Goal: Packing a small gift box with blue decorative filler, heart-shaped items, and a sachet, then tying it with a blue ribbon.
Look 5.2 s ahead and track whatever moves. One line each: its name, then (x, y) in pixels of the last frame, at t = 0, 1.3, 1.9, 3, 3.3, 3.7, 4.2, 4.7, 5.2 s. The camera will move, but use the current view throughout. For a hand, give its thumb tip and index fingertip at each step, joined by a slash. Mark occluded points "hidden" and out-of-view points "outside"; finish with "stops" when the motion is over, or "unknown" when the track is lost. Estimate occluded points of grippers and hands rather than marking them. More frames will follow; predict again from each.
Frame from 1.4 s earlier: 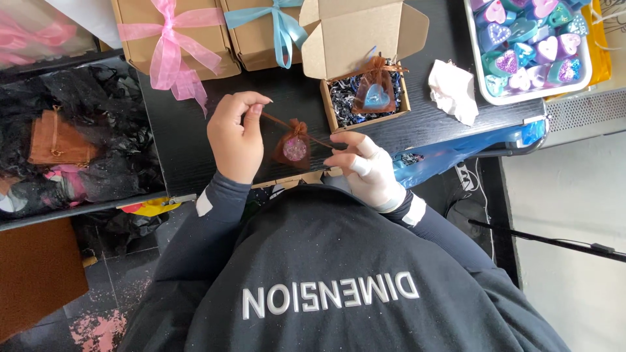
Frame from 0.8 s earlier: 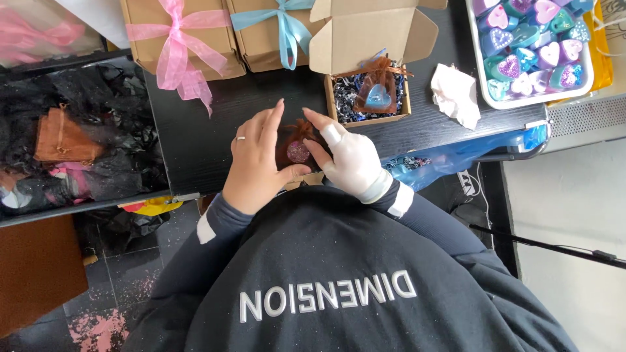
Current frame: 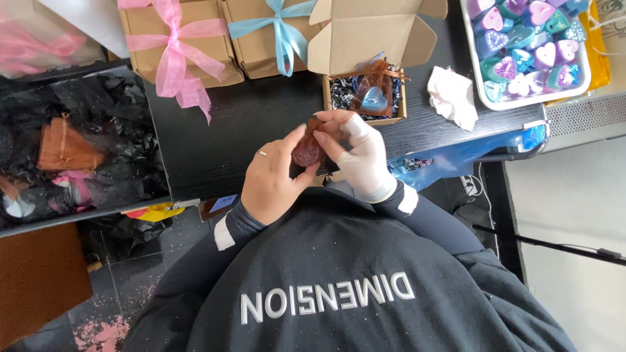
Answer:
brown organza pouch with pink heart: (307, 151) (339, 122) (341, 121) (344, 118) (342, 118) (344, 120) (344, 120) (345, 119) (345, 125)
brown organza pouch with blue heart: (374, 96) (374, 96) (376, 116) (383, 118) (378, 116) (374, 117) (368, 116) (388, 125) (388, 125)
small cardboard gift box: (366, 86) (353, 107) stops
left hand: (316, 166)/(300, 124) (343, 140)/(338, 99) (343, 140)/(341, 100) (345, 135)/(347, 85) (342, 134)/(344, 88) (339, 135)/(343, 91) (340, 137)/(330, 114) (342, 129)/(336, 101) (336, 141)/(319, 114)
right hand: (319, 139)/(319, 117) (362, 153)/(390, 114) (358, 115)/(374, 102) (364, 118)/(361, 100) (359, 138)/(356, 109) (356, 139)/(355, 108) (354, 136)/(356, 109) (403, 109)/(404, 102) (361, 146)/(379, 112)

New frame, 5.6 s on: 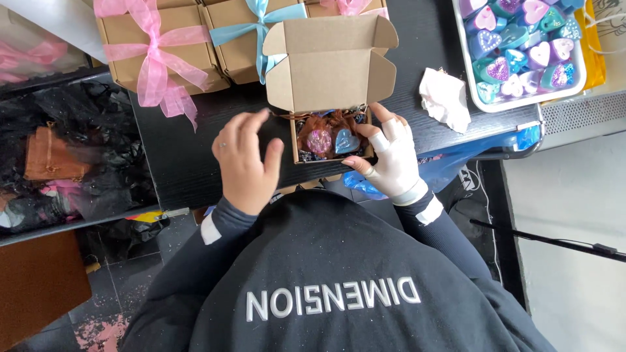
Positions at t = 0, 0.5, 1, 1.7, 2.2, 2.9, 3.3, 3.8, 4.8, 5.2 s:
brown organza pouch with pink heart: (318, 139) (322, 142) (322, 142) (319, 142) (319, 142) (316, 156) (312, 165) (307, 168) hidden hidden
brown organza pouch with blue heart: (345, 139) (345, 139) (345, 139) (345, 139) (345, 139) (347, 162) (345, 177) (337, 181) hidden hidden
small cardboard gift box: (332, 120) (335, 124) (334, 124) (334, 124) (330, 125) (333, 149) (331, 164) (327, 165) (325, 182) (326, 163)
left hand: (290, 147)/(272, 118) (288, 130)/(283, 129) (316, 152)/(305, 151) (316, 171)/(298, 152) (314, 180)/(299, 160) (320, 185)/(252, 112) (314, 195)/(283, 121) (307, 195)/(284, 126) (319, 206)/(294, 165) (314, 189)/(265, 118)
right hand: (340, 166)/(359, 127) (341, 164)/(361, 128) (340, 164)/(360, 128) (340, 161)/(360, 126) (343, 169)/(366, 125) (375, 187)/(388, 103) (349, 215)/(362, 132) (351, 217)/(369, 132) (355, 206)/(357, 155) (341, 179)/(407, 104)

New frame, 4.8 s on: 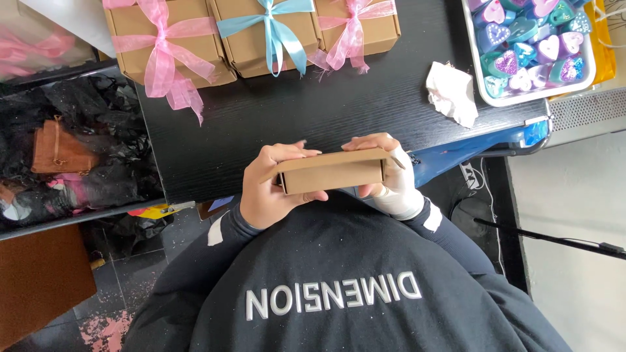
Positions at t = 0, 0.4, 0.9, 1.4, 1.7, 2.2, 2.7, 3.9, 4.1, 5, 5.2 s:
small cardboard gift box: (333, 172) (334, 153) (332, 156) (331, 157) (337, 161) (337, 132) (343, 120) stops
light blue satin ribbon: hidden hidden hidden hidden hidden hidden hidden (419, 168) (418, 171) (381, 179) (381, 176)
left hand: (326, 197)/(301, 156) (322, 180)/(272, 108) (315, 177)/(277, 108) (315, 179)/(296, 156) (323, 186)/(308, 164) (326, 174)/(306, 98) (339, 160)/(310, 103) (327, 135)/(304, 96) (327, 136)/(303, 98) (370, 200)/(374, 167) (358, 190)/(366, 159)
right hand: (363, 197)/(364, 146) (349, 170)/(416, 94) (353, 180)/(400, 104) (357, 180)/(376, 150) (355, 175)/(381, 155) (372, 167)/(386, 165) (376, 194)/(385, 170) (419, 172)/(416, 169) (423, 179)/(423, 176) (401, 186)/(402, 185) (421, 173)/(421, 173)

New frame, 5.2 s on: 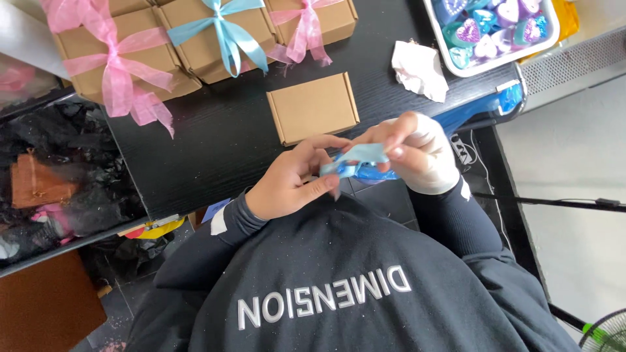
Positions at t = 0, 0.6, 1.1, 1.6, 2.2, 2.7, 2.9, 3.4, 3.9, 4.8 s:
light blue satin ribbon: (354, 158) (326, 162) (327, 166) (280, 185) (303, 179) (331, 167) (324, 165) (317, 167) (325, 183) (346, 140)
left hand: (334, 176)/(340, 145) (233, 171)/(231, 124) (286, 178)/(310, 159) (294, 202)/(314, 213) (312, 198)/(321, 200) (317, 167)/(322, 125) (318, 168)/(320, 130) (237, 158)/(247, 172) (314, 192)/(313, 120) (259, 157)/(258, 126)
right hand: (390, 150)/(390, 149) (456, 141)/(445, 134) (368, 148)/(356, 141) (305, 184)/(271, 144) (325, 178)/(302, 151) (337, 182)/(320, 160) (344, 173)/(328, 148) (385, 150)/(393, 143) (342, 190)/(343, 179) (440, 138)/(444, 134)

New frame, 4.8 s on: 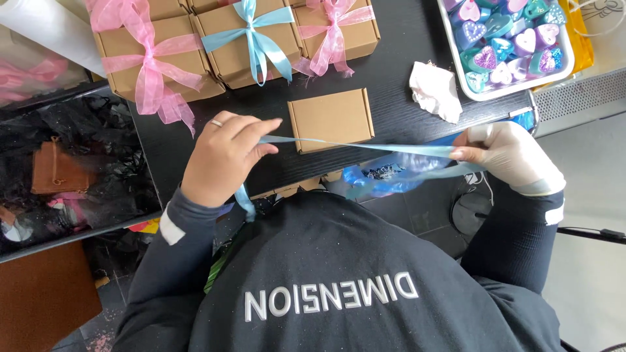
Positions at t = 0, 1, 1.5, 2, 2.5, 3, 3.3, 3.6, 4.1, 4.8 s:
small cardboard gift box: (331, 120) (331, 120) (331, 120) (331, 120) (331, 120) (324, 119) (317, 109) (293, 125) (309, 153) (315, 147)
light blue satin ribbon: (362, 147) (323, 162) (347, 167) (347, 163) (332, 144) (269, 194) (299, 161) (288, 175) (277, 193) (345, 129)
left hand: (278, 156)/(280, 126) (308, 170)/(314, 175) (333, 174)/(324, 135) (310, 176)/(315, 165) (272, 177)/(295, 171) (286, 183)/(297, 179) (304, 175)/(315, 154) (289, 141)/(301, 137) (292, 157)/(307, 144) (307, 151)/(289, 130)
right hand: (453, 152)/(456, 148) (336, 168)/(318, 126) (349, 179)/(330, 155) (378, 152)/(368, 120) (377, 127)/(370, 104) (347, 151)/(338, 90) (333, 157)/(348, 89) (318, 179)/(338, 103) (332, 151)/(308, 119) (344, 115)/(332, 91)

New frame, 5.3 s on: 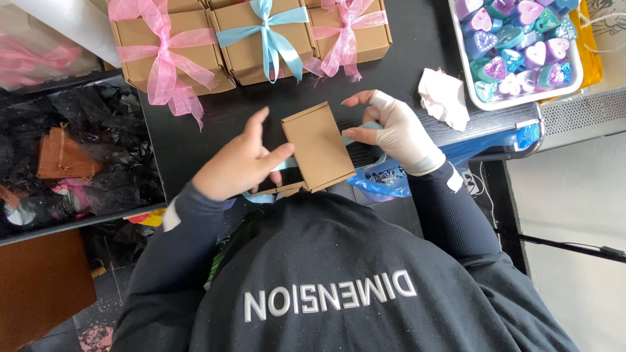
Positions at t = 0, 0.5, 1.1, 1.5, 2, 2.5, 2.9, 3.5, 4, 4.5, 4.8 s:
small cardboard gift box: (318, 147) (318, 147) (326, 153) (313, 157) (308, 160) (313, 155) (322, 149) (315, 143) (319, 139) (330, 150) (331, 150)
light blue satin ribbon: (357, 133) (337, 138) (383, 133) (380, 136) (372, 141) (377, 137) (349, 132) (367, 118) (357, 123) (336, 135) (336, 136)
left hand: (289, 149)/(258, 111) (341, 133)/(340, 66) (356, 201)/(366, 112) (334, 196)/(360, 129) (330, 199)/(353, 139) (337, 189)/(351, 134) (348, 170)/(349, 119) (347, 162)/(352, 115) (341, 141)/(342, 104) (335, 138)/(321, 90) (333, 136)/(314, 89)
right hand: (345, 138)/(344, 107) (331, 161)/(334, 133) (418, 102)/(400, 110) (409, 103)/(399, 105) (403, 111)/(401, 114) (412, 123)/(419, 86) (359, 152)/(341, 113) (306, 162)/(285, 141) (304, 188)/(291, 171) (329, 123)/(330, 83) (332, 131)/(325, 96)

